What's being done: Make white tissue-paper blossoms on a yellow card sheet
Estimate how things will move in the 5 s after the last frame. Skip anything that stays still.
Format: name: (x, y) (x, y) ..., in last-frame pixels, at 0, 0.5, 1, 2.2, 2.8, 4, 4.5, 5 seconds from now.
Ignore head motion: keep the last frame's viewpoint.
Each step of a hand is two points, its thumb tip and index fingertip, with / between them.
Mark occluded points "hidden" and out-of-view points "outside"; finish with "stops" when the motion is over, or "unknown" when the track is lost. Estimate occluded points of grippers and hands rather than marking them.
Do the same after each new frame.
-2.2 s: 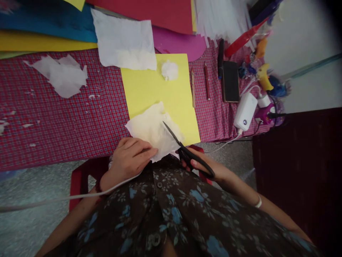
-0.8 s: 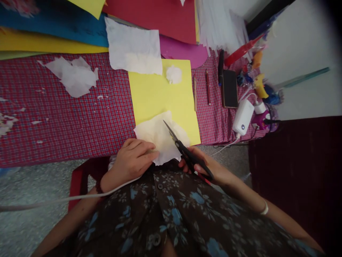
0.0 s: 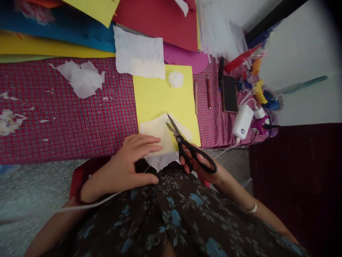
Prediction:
black-handled scissors: (184, 145) (188, 141) (187, 142) (197, 135) (205, 147) (179, 160) (177, 161) (187, 159)
white tissue sheet: (162, 139) (166, 139) (170, 138) (137, 106) (149, 109) stops
white tissue strip: hidden hidden hidden (169, 113) (169, 113) (174, 131) (179, 130) (179, 130)
left hand: (157, 166)/(161, 147) (165, 118)/(160, 120) (160, 111)/(157, 118) (123, 93)/(120, 83) (165, 98)/(166, 97) (165, 141)/(157, 126) (140, 121)/(133, 112) (134, 102)/(133, 95)
right hand: (197, 155)/(182, 149) (207, 154)/(186, 146) (196, 156)/(183, 142) (216, 149)/(192, 139) (221, 162)/(200, 150) (191, 174)/(169, 164) (192, 175)/(168, 161) (204, 176)/(177, 161)

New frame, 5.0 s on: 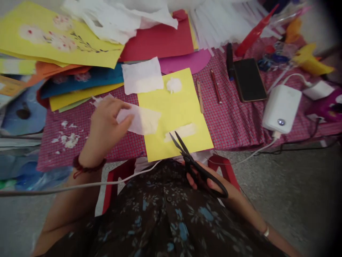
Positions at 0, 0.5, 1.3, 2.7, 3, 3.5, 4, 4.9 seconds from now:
black-handled scissors: (192, 163) (200, 168) (197, 166) (204, 166) (208, 168) (208, 173) (208, 160) (96, 134)
white tissue strip: (182, 132) (183, 132) (180, 133) (185, 133) (185, 133) (195, 133) (168, 109) (78, 115)
left hand: (133, 115)/(133, 110) (168, 134)/(164, 137) (169, 142)/(167, 145) (134, 112)/(134, 117) (177, 140)/(174, 139) (190, 128)/(197, 127) (165, 117)/(155, 113) (72, 114)/(69, 113)
right hand: (210, 182)/(184, 165) (215, 184)/(194, 171) (208, 180)/(188, 170) (220, 183)/(196, 169) (226, 186)/(202, 173) (224, 193)/(203, 177) (227, 184)/(199, 159) (80, 148)/(103, 135)

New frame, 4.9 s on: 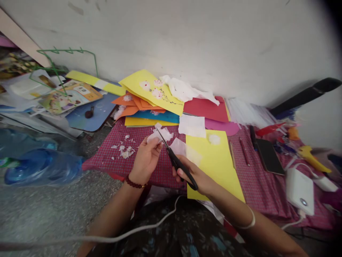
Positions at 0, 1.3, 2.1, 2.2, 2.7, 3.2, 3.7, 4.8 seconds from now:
black-handled scissors: (175, 160) (175, 148) (174, 153) (174, 152) (175, 146) (213, 156) (233, 177) (252, 218)
white tissue sheet: (184, 151) (184, 151) (184, 151) (184, 151) (184, 151) (184, 151) (189, 154) (213, 171)
white tissue strip: (154, 138) (150, 129) (159, 129) (158, 129) (156, 129) (159, 125) stops
left hand: (159, 138)/(155, 137) (152, 130)/(147, 130) (160, 131)/(153, 132) (161, 131)/(154, 133) (158, 128)/(152, 128) (161, 141)/(162, 135) (175, 153)/(173, 150) (200, 167)/(203, 164)
right hand: (175, 169)/(169, 160) (178, 152)/(173, 156) (173, 158)/(170, 155) (173, 157)/(170, 155) (180, 150)/(171, 153) (223, 163)/(202, 159) (244, 194)/(224, 179) (271, 243)/(241, 214)

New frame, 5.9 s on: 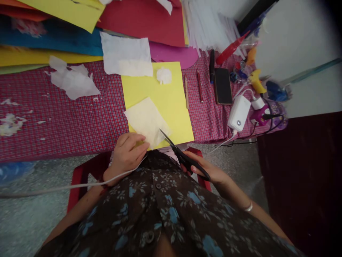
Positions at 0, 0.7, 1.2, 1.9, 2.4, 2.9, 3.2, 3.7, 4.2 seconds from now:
black-handled scissors: (182, 155) (180, 153) (180, 153) (179, 153) (176, 149) (173, 147) (173, 147) (178, 149) (168, 144)
white tissue sheet: (148, 122) (146, 122) (152, 130) (152, 131) (152, 132) (151, 133) (153, 137) (150, 135) (147, 134)
left hand: (145, 148)/(149, 147) (145, 148)/(151, 147) (152, 156)/(157, 156) (152, 156)/(157, 157) (153, 158)/(156, 160) (153, 159)/(156, 161) (154, 163)/(157, 165) (144, 144)/(147, 137) (142, 144)/(146, 137)
right hand: (192, 169)/(177, 159) (188, 166)/(178, 161) (187, 164)/(176, 159) (185, 165)/(177, 161) (181, 160)/(176, 160) (176, 158)/(174, 159) (178, 159)/(174, 159) (188, 159)/(178, 160) (173, 152)/(169, 155)

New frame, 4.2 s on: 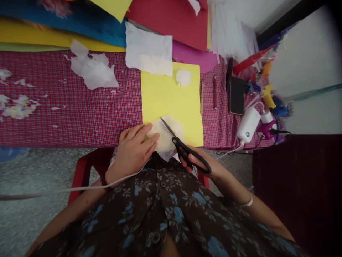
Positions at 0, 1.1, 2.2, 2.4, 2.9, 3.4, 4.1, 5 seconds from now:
black-handled scissors: (182, 147) (202, 144) (184, 162) (183, 161) (184, 160) (181, 156) (180, 154) (178, 153)
white tissue sheet: (165, 135) (159, 133) (155, 122) (156, 122) (156, 122) (160, 131) (161, 134) (155, 130)
left hand: (153, 144)/(158, 137) (149, 116)/(146, 120) (160, 147)/(163, 147) (161, 147)/(164, 148) (161, 149)/(164, 149) (165, 156)/(170, 157) (166, 160)/(170, 161) (136, 122)/(136, 118)
right hand: (188, 156)/(180, 158) (214, 160)/(195, 152) (191, 176)/(179, 167) (186, 175)/(178, 165) (192, 173)/(180, 167) (185, 170)/(181, 168) (186, 166)/(181, 167) (187, 168)/(178, 164)

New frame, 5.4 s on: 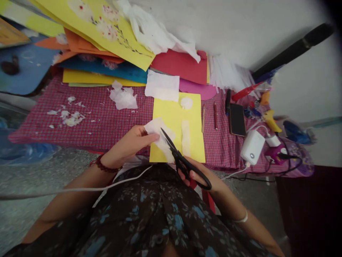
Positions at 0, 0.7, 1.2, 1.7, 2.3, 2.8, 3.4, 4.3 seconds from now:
black-handled scissors: (180, 159) (180, 160) (175, 150) (175, 147) (178, 141) (151, 131) (136, 109) (133, 111)
white tissue sheet: (161, 136) (161, 137) (160, 131) (159, 128) (148, 122) (117, 110) (103, 96) (101, 100)
left hand: (162, 136)/(159, 139) (161, 130)/(163, 132) (162, 129)/(162, 133) (162, 126)/(162, 131) (155, 122)/(153, 118) (122, 114)/(121, 119) (110, 100)/(111, 102) (110, 98)/(107, 99)
right hand: (190, 175)/(177, 169) (189, 177)/(176, 168) (182, 165)/(170, 157) (179, 161)/(170, 156) (187, 155)/(170, 149) (147, 141)/(147, 135) (134, 116)/(142, 121) (127, 118)/(136, 120)

